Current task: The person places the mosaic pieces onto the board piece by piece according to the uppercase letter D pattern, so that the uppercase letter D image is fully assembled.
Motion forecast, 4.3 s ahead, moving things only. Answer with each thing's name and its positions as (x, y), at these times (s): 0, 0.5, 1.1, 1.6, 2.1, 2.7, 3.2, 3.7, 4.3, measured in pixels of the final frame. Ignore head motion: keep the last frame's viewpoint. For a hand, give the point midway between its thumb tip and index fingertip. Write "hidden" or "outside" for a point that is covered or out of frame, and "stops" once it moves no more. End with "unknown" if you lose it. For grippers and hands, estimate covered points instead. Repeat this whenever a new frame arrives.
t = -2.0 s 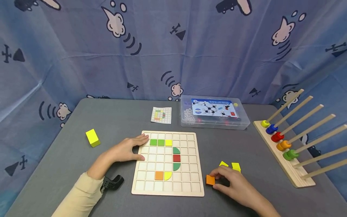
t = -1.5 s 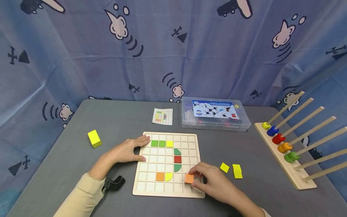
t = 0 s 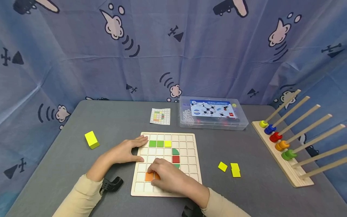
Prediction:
yellow square tile: (222, 166) (222, 166) (222, 166) (223, 166) (221, 165) (206, 162) (171, 163) (152, 166) (151, 167)
right hand: (156, 176) (172, 171) (216, 164) (227, 168) (227, 166) (212, 164) (178, 164) (159, 166) (158, 169)

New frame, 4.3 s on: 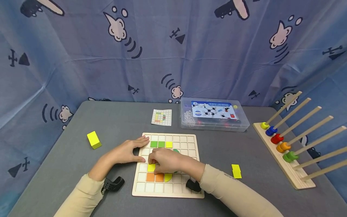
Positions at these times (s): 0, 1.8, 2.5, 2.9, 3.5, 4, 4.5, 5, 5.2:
yellow square tile: (237, 174) (238, 174) (232, 172) (207, 164) (165, 157) (152, 159) stops
right hand: (159, 169) (241, 175) (235, 172) (210, 165) (169, 158) (157, 159) (159, 158) (192, 155) (210, 158)

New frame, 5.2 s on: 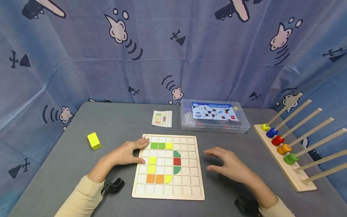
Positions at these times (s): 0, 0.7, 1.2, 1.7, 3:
yellow square tile: (236, 170) (236, 170) (228, 165) (177, 154) (153, 153)
right hand: (210, 159) (243, 171) (232, 166) (185, 154) (161, 153)

